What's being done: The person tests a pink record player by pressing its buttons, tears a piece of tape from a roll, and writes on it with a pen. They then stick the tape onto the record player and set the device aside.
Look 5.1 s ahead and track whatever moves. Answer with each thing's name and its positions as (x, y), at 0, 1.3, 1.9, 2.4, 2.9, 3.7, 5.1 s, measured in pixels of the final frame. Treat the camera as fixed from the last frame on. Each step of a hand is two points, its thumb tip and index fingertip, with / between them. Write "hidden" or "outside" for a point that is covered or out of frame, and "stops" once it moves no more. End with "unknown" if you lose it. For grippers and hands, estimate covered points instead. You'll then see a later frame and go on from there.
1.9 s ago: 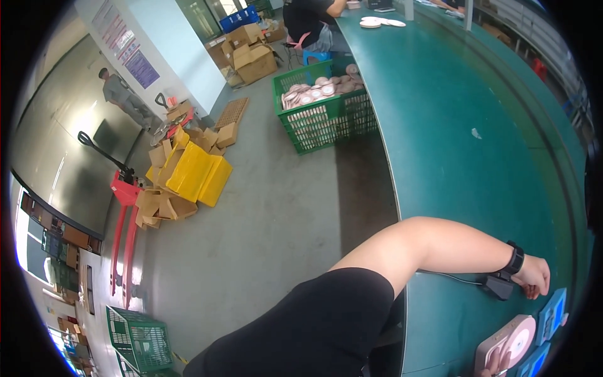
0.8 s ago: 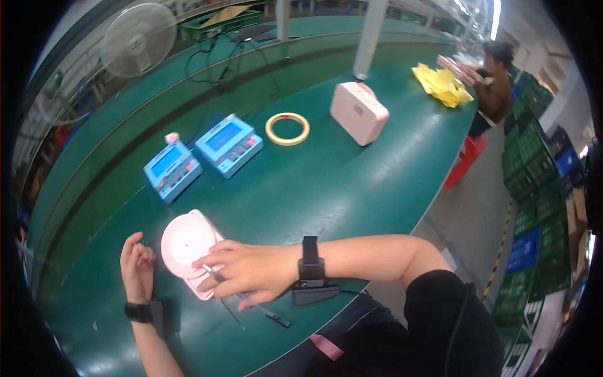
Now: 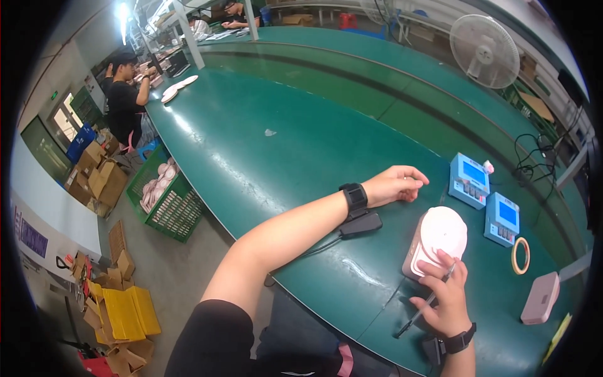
pink record player: (435, 243) (435, 243) (435, 243) (435, 243) (435, 243) (436, 249) (466, 255)
clear pen with black grip: (426, 302) (428, 300) (428, 300) (427, 300) (432, 296) (448, 291) (466, 294)

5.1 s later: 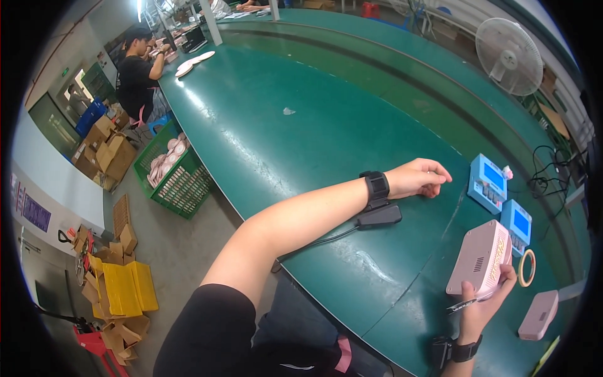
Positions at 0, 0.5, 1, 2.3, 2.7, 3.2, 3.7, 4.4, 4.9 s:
pink record player: (480, 260) (495, 275) (529, 298) (535, 305) (535, 302) (542, 285) (556, 236) (564, 238) (567, 244)
pink record player: (539, 315) (539, 315) (539, 315) (549, 306) (550, 303) (559, 287) (571, 239) (575, 249) hidden
roll of masking tape: (527, 268) (527, 268) (527, 268) (527, 268) (527, 268) (527, 268) (527, 268) (527, 268) (576, 223)
clear pen with black grip: (474, 300) (509, 298) (531, 309) (547, 311) (543, 312) (552, 293) (564, 249) (564, 254) (555, 271)
left hand: (444, 177)/(448, 181) (445, 178)/(449, 181) (443, 177)/(447, 181) (446, 178)/(451, 182) (445, 177)/(449, 181) (443, 178)/(449, 181) (438, 179)/(444, 181) (427, 172)/(432, 173) (432, 176)/(438, 177)
right hand: (478, 282)/(502, 267) (503, 291)/(525, 264) (535, 305)/(553, 294) (543, 310)/(553, 317) (541, 301)/(548, 312) (542, 292)/(550, 303) (555, 243)/(564, 264) (559, 240)/(566, 248) (568, 240)/(572, 237)

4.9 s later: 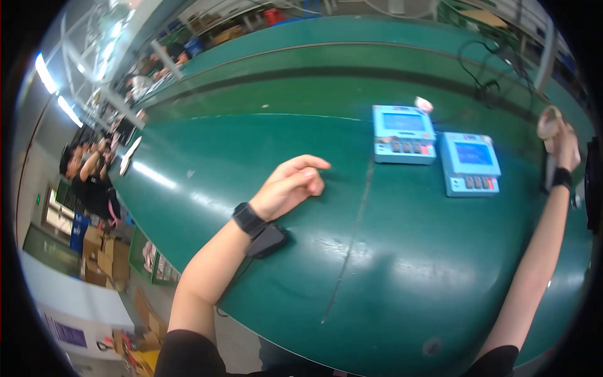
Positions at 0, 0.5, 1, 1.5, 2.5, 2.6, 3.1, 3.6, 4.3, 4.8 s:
pink record player: (558, 142) (568, 166) hidden hidden hidden hidden hidden hidden hidden hidden
roll of masking tape: (549, 123) hidden (321, 307) (362, 274) (331, 162) (342, 152) (344, 142) stops
clear pen with black grip: (558, 180) (528, 267) (444, 276) (452, 275) (441, 293) (439, 293) (444, 291) (457, 288) (456, 279) (462, 272)
left hand: (312, 172)/(326, 166) (331, 166)/(342, 164) (337, 168)/(346, 165) (338, 177)/(348, 172) (331, 186)/(328, 172) (331, 183)/(332, 165) (339, 190)/(342, 171) stops
right hand: (558, 129)/(561, 123) (562, 192)/(569, 155) (438, 259)/(445, 260) (430, 268)/(452, 257) (415, 299)/(428, 277) (415, 299)/(427, 279) (416, 299)/(432, 274) (433, 286)/(430, 263) (451, 275)/(423, 243) (442, 268)/(436, 262)

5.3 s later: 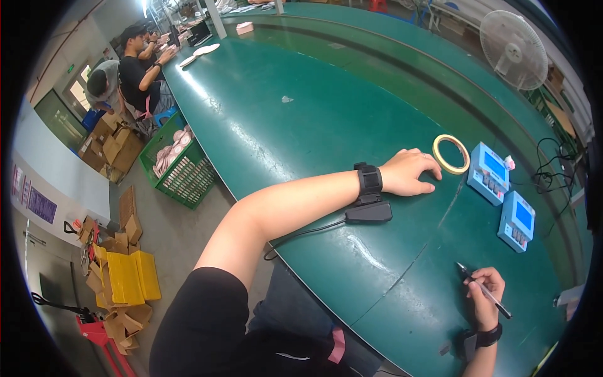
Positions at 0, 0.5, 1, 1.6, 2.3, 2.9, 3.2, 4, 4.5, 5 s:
clear pen with black grip: (483, 289) (486, 287) (496, 282) (503, 272) (484, 274) (492, 263) (498, 273) (489, 270) (487, 267) (501, 265)
right hand: (470, 284)/(472, 279) (502, 300)/(488, 276) (538, 288)/(506, 276) (537, 280)/(506, 262) (535, 286)/(499, 266) (534, 297)/(500, 258) (534, 297)/(501, 261) (532, 285)/(496, 261) (521, 285)/(492, 260) (507, 264)/(502, 258)

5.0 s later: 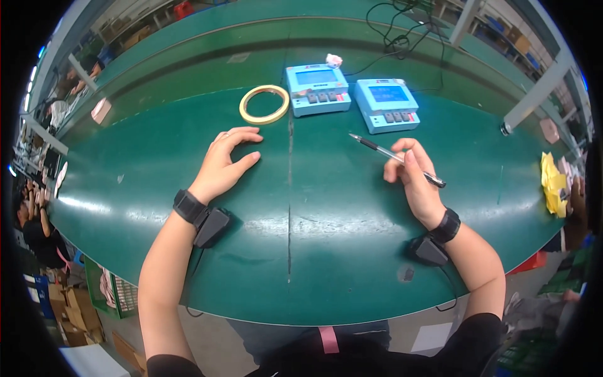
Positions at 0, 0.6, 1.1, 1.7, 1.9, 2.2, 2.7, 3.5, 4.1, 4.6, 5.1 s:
roll of masking tape: (264, 105) (264, 105) (267, 131) (352, 235) (350, 237) (348, 226) (362, 235) (342, 237) (341, 250) (341, 243) (340, 212)
clear pen with black grip: (397, 159) (413, 169) (426, 161) (410, 225) (397, 235) (387, 228) (404, 221) (389, 225) (378, 237) (384, 236) (394, 227)
left hand: (254, 157)/(258, 140) (252, 152)/(254, 132) (257, 155)/(258, 145) (309, 244)/(317, 250) (313, 251)/(322, 255) (318, 253)/(325, 249) (316, 249)/(332, 227) (313, 277)/(334, 185) (317, 249)/(334, 204) (311, 230)/(323, 201) (308, 223)/(316, 190)
right hand: (401, 155)/(393, 152) (383, 159)/(398, 156) (411, 139)/(400, 144) (360, 270)/(384, 188) (355, 292)/(375, 207) (344, 263)/(358, 194) (410, 223)/(354, 215) (392, 218)/(344, 223) (362, 293)/(353, 220) (351, 297)/(368, 223) (359, 245)/(380, 210)

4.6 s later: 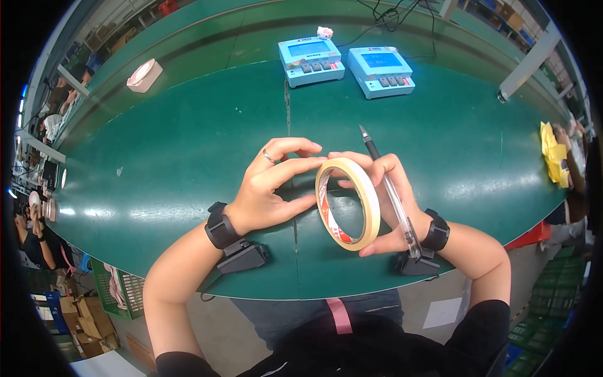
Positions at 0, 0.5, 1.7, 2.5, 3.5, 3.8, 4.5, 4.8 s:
roll of masking tape: (347, 204) (344, 174) (346, 155) (345, 168) (344, 181) (357, 178) (357, 165) (357, 167)
clear pen with black grip: (390, 191) (399, 184) (414, 178) (407, 175) (398, 173) (362, 197) (377, 194) (373, 199)
left hand: (315, 196)/(325, 162) (311, 190)/(317, 154) (329, 194)/(313, 126) (313, 185)/(308, 148) (308, 180)/(310, 151) (321, 192)/(324, 164) (331, 196)/(328, 172) (334, 200)/(328, 186)
right hand: (362, 260)/(373, 179) (366, 204)/(383, 168) (380, 176)/(391, 151) (379, 167)/(385, 152) (368, 172)/(391, 151) (332, 212)/(355, 184) (347, 194)/(369, 180) (347, 194)/(366, 187)

